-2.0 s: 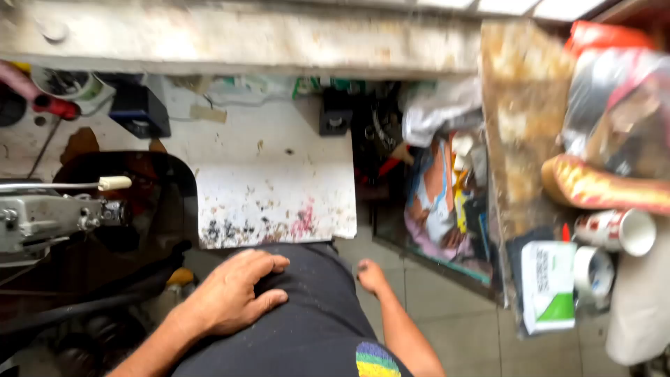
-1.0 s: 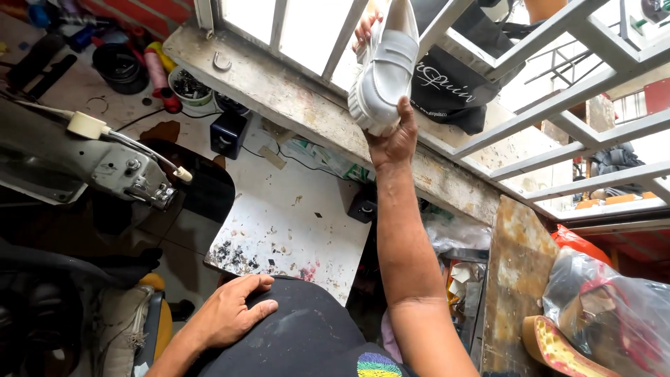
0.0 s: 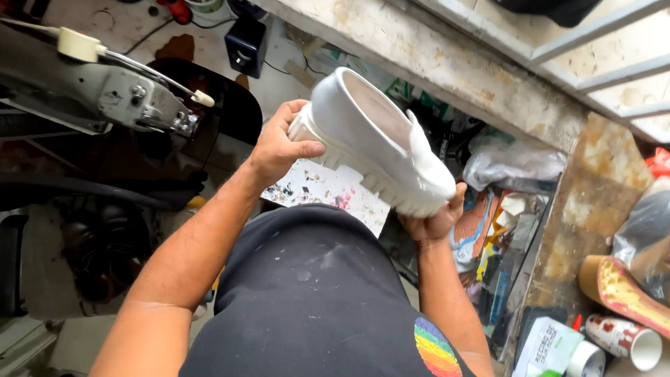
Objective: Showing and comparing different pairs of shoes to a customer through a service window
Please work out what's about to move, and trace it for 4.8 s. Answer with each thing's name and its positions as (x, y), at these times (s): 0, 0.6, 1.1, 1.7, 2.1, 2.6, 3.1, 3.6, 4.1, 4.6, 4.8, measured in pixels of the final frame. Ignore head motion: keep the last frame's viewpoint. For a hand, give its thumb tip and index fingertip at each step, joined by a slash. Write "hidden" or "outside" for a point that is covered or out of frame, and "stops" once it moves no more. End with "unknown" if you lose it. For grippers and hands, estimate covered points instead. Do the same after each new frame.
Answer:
white loafer: (374, 143) (355, 147) (359, 150) (358, 174) (364, 175) (371, 168) (370, 165) (369, 168) (361, 164) (325, 156) (318, 149)
left hand: (322, 148)/(309, 106) (314, 160)/(294, 151) (321, 167)/(299, 154) (297, 178)/(299, 152) (304, 212)/(302, 159) (313, 203)/(313, 162) (309, 191)/(316, 166) (315, 209)/(315, 166) (317, 197)/(309, 165) (284, 199)/(282, 173) (284, 195)/(277, 171)
right hand: (465, 186)/(424, 155) (405, 187)/(403, 169) (408, 188)/(403, 162) (398, 202)/(422, 159) (401, 187)/(420, 164) (412, 175)/(427, 157) (416, 176)/(427, 155) (416, 171)/(430, 147) (412, 169)/(425, 142) (421, 136)/(454, 110) (431, 108)/(470, 77)

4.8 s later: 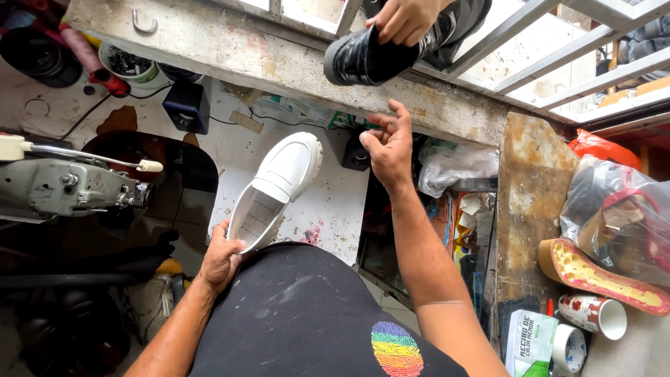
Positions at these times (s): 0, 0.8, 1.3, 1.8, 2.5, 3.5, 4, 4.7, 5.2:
white loafer: (274, 190) (252, 182) (258, 184) (267, 195) (268, 190) stops
black patent loafer: (377, 54) (364, 141) (309, 199) (308, 193) (308, 193) (308, 193) (309, 191) (309, 182) (309, 182)
left hand: (246, 242)/(236, 219) (251, 242)/(228, 222) (257, 223)/(234, 221) (271, 236)/(247, 229) (271, 265)/(249, 238) (264, 244)/(264, 229) (266, 240)/(266, 229) (260, 260)/(250, 231) (276, 257)/(262, 220)
right hand: (364, 135)/(392, 102) (363, 172)/(381, 166) (310, 237)/(325, 223) (319, 257)/(329, 221) (326, 266)/(332, 234) (313, 259)/(316, 232) (313, 239)/(318, 233) (326, 250)/(327, 220) (291, 256)/(280, 222)

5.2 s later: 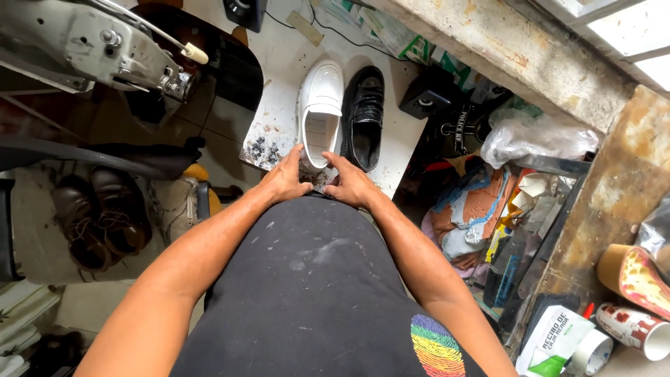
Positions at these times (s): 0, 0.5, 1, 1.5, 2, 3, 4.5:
left hand: (311, 188)/(302, 145) (309, 184)/(292, 150) (317, 176)/(297, 147) (315, 176)/(298, 148) (315, 174)/(297, 147) (314, 169)/(296, 142) (316, 168)/(315, 154)
right hand: (326, 191)/(321, 152) (351, 173)/(327, 143) (347, 179)/(316, 165) (326, 179)/(304, 152) (351, 163)/(327, 144) (325, 187)/(312, 169) (335, 160)/(333, 157)

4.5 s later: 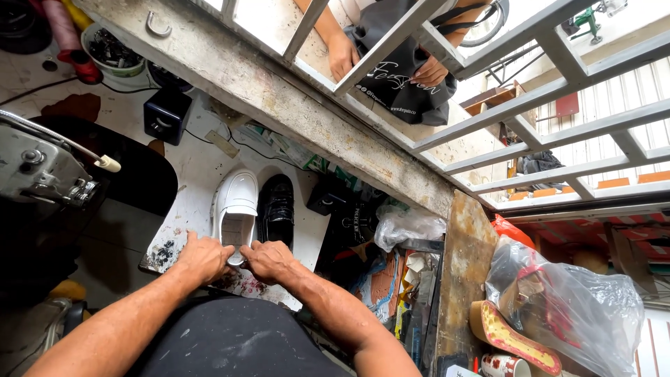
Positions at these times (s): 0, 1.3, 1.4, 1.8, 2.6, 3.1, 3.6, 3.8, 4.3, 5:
left hand: (230, 269)/(228, 254) (235, 268)/(223, 234) (239, 261)/(219, 225) (235, 239)/(217, 214) (272, 289)/(252, 217) (192, 239)/(132, 181) (151, 212)/(111, 178) (212, 235)/(179, 213) (227, 273)/(223, 265) (215, 259)/(205, 254)
right hand: (250, 259)/(248, 256) (255, 273)/(264, 237) (257, 266)/(263, 231) (253, 260)/(254, 226) (241, 248)/(262, 211) (435, 247)/(404, 211) (448, 253)/(425, 223) (294, 255)/(311, 218) (279, 264)/(288, 261) (260, 256)/(272, 231)

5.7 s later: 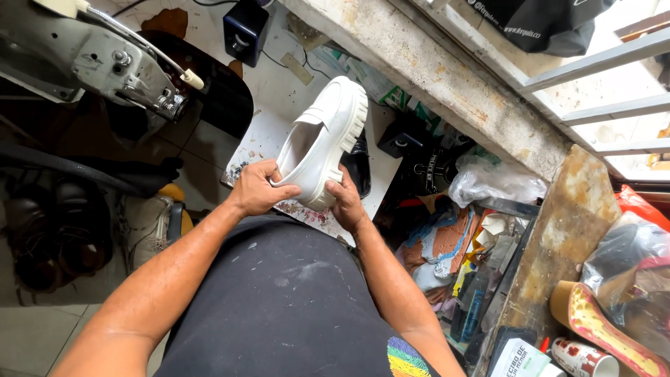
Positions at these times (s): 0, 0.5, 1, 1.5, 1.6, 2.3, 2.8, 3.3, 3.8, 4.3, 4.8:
white loafer: (322, 142) (298, 136) stops
black patent loafer: (359, 162) (359, 162) (352, 144) (349, 148) (351, 151) (366, 162) (348, 162) stops
left hand: (298, 190)/(278, 187) (285, 182)/(271, 191) (292, 193)/(274, 169) (282, 181)/(262, 162) (281, 180)/(264, 161) (364, 205)/(333, 137) (318, 211)/(320, 185) (274, 195)/(269, 176) (282, 190)/(274, 176) (290, 193)/(289, 176) (291, 199)/(286, 173)
right hand: (324, 182)/(329, 158) (325, 217)/(331, 201) (357, 198)/(366, 194) (360, 196)/(363, 183) (361, 202)/(362, 187) (365, 237)/(370, 216) (353, 208)/(357, 193) (305, 202)/(293, 170) (301, 214)/(290, 185) (307, 208)/(300, 182) (313, 197)/(308, 167)

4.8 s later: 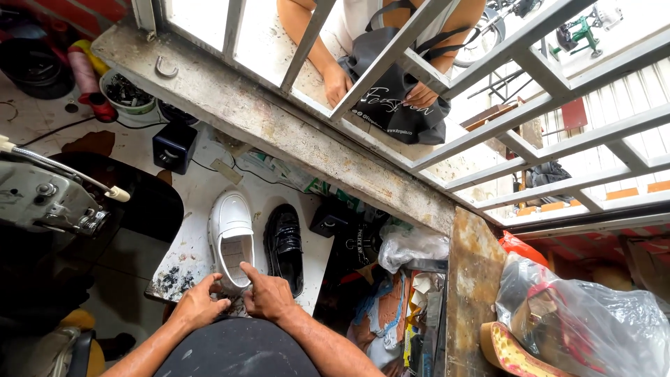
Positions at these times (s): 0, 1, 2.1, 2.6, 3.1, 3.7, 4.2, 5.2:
left hand: (227, 300)/(220, 273) (224, 316)/(218, 297) (209, 323)/(206, 308) (231, 297)/(239, 270) (231, 314)/(236, 279) (239, 311)/(235, 290) (240, 310)/(235, 292) (222, 309)/(216, 273)
right hand: (250, 294)/(242, 264) (252, 308)/(242, 281) (245, 307)/(253, 285) (280, 294)/(292, 271) (238, 318)/(236, 289) (289, 292)/(292, 274) (293, 318)/(311, 283) (299, 308)/(307, 284)

